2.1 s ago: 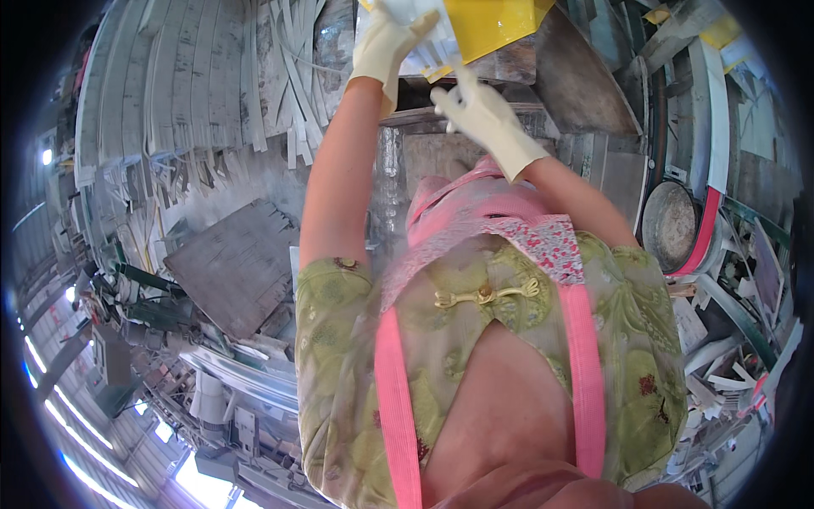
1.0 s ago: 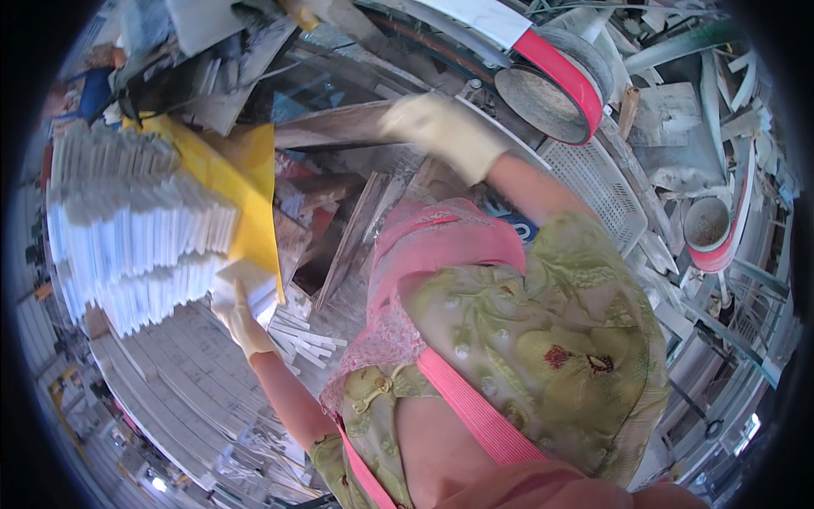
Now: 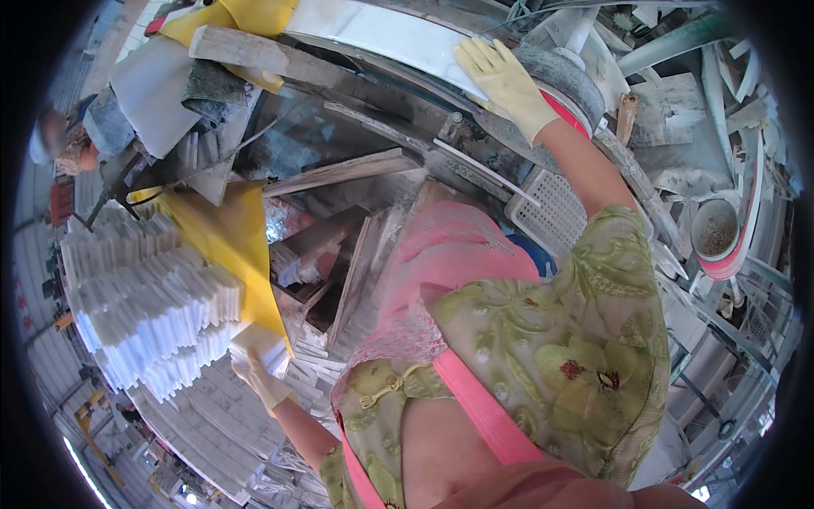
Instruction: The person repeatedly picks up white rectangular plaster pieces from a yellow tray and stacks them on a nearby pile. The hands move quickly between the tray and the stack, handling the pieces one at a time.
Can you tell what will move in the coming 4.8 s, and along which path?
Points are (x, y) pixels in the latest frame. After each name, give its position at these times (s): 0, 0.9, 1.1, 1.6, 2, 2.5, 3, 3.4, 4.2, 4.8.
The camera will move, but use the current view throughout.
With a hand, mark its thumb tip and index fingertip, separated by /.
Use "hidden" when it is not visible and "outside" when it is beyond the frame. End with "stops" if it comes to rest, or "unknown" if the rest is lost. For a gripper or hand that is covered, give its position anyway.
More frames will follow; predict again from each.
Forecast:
bundle of white tiles: (261, 346) (253, 343) (255, 340) (256, 343) (255, 336) (254, 335) (253, 340) (251, 368) (250, 441) (207, 419)
white square tile: (468, 66) (394, 28) (302, 185) hidden hidden hidden hidden hidden hidden hidden
left hand: (245, 345)/(233, 352) (257, 334)/(240, 337) (259, 326)/(244, 342) (251, 337)/(239, 343) (264, 315)/(246, 355) (257, 324)/(247, 351) (252, 359)/(253, 343) (266, 386)/(247, 365) (260, 455)/(232, 446) (211, 428)/(193, 414)
right hand: (481, 90)/(460, 50) (417, 44)/(418, 26) (299, 175)/(306, 172) (265, 345)/(241, 316) (302, 346)/(268, 322) (271, 305)/(273, 297) (256, 325)/(264, 306) (278, 361)/(275, 348) (271, 442)/(262, 434) (216, 420)/(200, 407)

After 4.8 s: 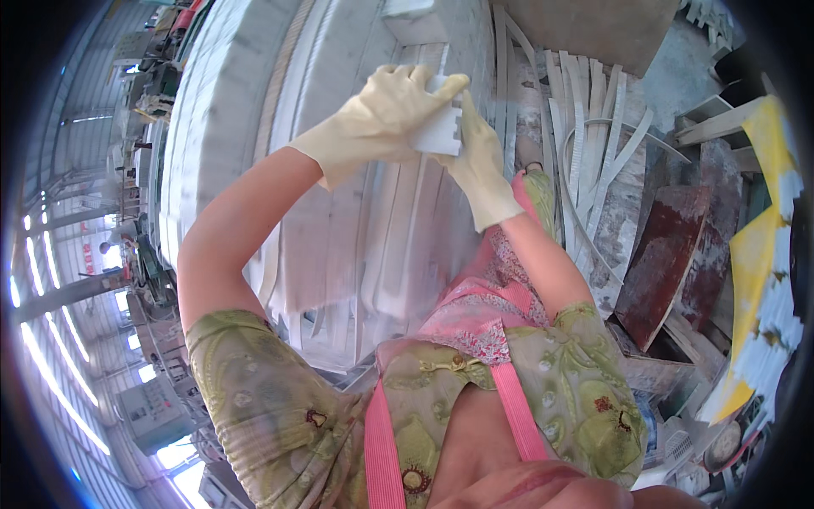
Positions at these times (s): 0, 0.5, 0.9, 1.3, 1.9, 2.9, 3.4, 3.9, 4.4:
bundle of white tiles: (436, 123) (430, 63) (426, 56) (406, 52) stops
left hand: (414, 142)/(460, 80) (405, 74)/(452, 26) (408, 70)/(435, 18) (428, 97)/(411, 61) (440, 177)/(422, 147) stops
right hand: (428, 144)/(458, 94) (423, 90)/(454, 52) (428, 85)/(455, 50) (443, 29)/(447, 22) (452, 7)/(441, 22) outside outside (420, 9)/outside outside

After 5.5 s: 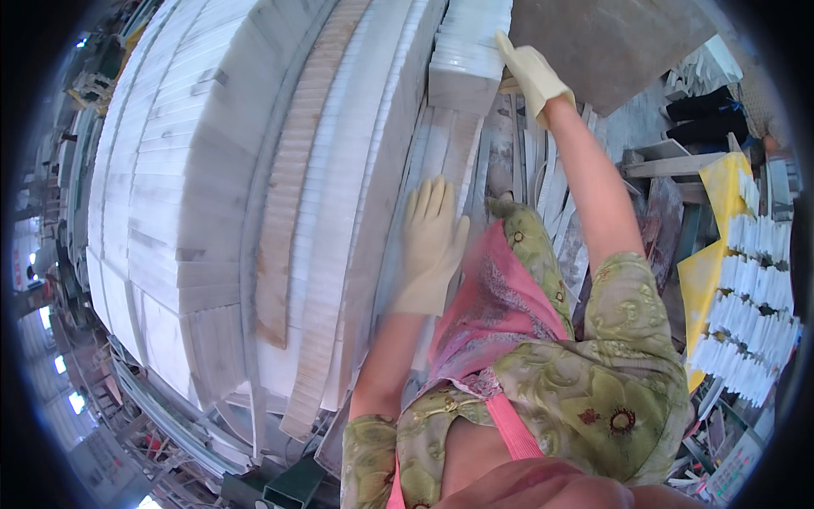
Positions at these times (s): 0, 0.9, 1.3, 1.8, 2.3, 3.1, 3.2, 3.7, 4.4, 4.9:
left hand: (462, 219)/(447, 183) (466, 220)/(451, 182) (466, 221)/(451, 184) (470, 220)/(454, 183) (470, 221)/(456, 184) (467, 226)/(450, 189) (465, 218)/(448, 183) (479, 209)/(463, 172) (560, 336)/(554, 329) (675, 469)/(677, 469)
right hand: (488, 40)/(490, 63) (500, 32)/(499, 72) (505, 36)/(498, 75) (446, 81)/(450, 33) (571, 47)/(546, 36) (513, 132)/(531, 91) (553, 177)/(565, 150) (519, 439)/(520, 441) (548, 427)/(547, 424) (619, 439)/(615, 432)

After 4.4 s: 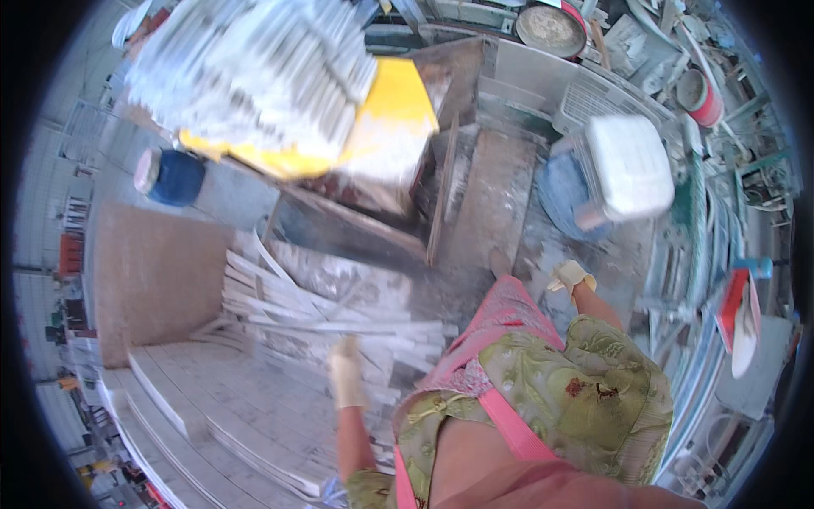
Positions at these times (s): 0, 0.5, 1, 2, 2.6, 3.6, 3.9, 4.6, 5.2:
bundle of white tiles: hidden hidden hidden hidden hidden hidden hidden (385, 132) (397, 116)
left hand: (352, 339)/(354, 337) (563, 48)/(568, 37) (611, 77)/(610, 74) (479, 42)/(473, 49) (462, 49)/(451, 56) (382, 116)/(372, 128) (357, 132)/(339, 158) (369, 113)/(350, 130) (382, 100)/(374, 131)
right hand: (550, 268)/(550, 265) (563, 156)/(557, 161) (595, 145)/(588, 151) (536, 6)/outside outside (459, 24)/(444, 25) (546, 4)/outside outside outside

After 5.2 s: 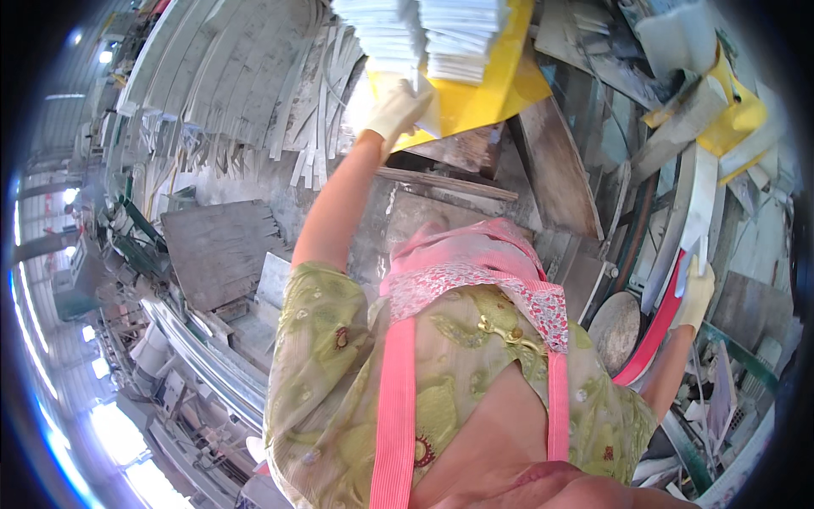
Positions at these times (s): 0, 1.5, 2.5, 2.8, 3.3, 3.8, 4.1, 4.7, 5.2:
bundle of white tiles: (426, 112) (430, 107) (434, 109) (433, 108) (442, 108) (449, 112) (457, 106) (448, 104) (460, 107)
white square tile: hidden (687, 238) (700, 182) (704, 180) (488, 109) hidden hidden hidden hidden
left hand: (432, 93)/(412, 93) (431, 98)/(414, 83) (442, 102)/(414, 89) (441, 106)/(414, 97) (451, 106)/(426, 105) (465, 109)/(437, 110) (484, 121)/(441, 102) (472, 115)/(431, 106) (481, 116)/(442, 108)
right hand: (688, 254)/(694, 252) (671, 267)/(692, 249) (688, 212)/(692, 186) (694, 203)/(701, 202) (485, 110)/(489, 108) (435, 130)/(459, 101) (453, 145)/(463, 117) (660, 249)/(674, 250) (650, 270)/(670, 278)

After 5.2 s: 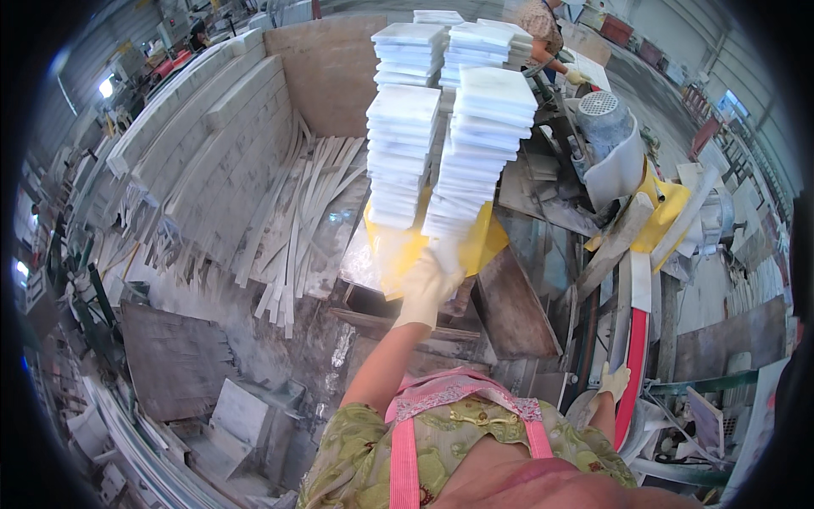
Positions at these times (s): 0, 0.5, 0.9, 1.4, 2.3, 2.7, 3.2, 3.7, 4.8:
bundle of white tiles: (444, 260) (448, 258) (439, 257) (423, 251) (414, 253) (413, 253) (413, 254) (414, 253) (419, 258)
left hand: (462, 267)/(426, 260) (466, 269)/(432, 261) (459, 267)/(421, 256) (444, 263)/(404, 242) (459, 251)/(428, 223) (453, 250)/(422, 224) (452, 249)/(420, 223) (454, 250)/(422, 224) (435, 263)/(401, 248)
right hand: (606, 364)/(625, 363) (605, 367)/(627, 364) (598, 371)/(623, 364) (593, 372)/(619, 367) (589, 363)/(615, 363) (590, 364)/(615, 363) (590, 364)/(615, 364) (591, 367)/(615, 365) (626, 301)/(640, 296)

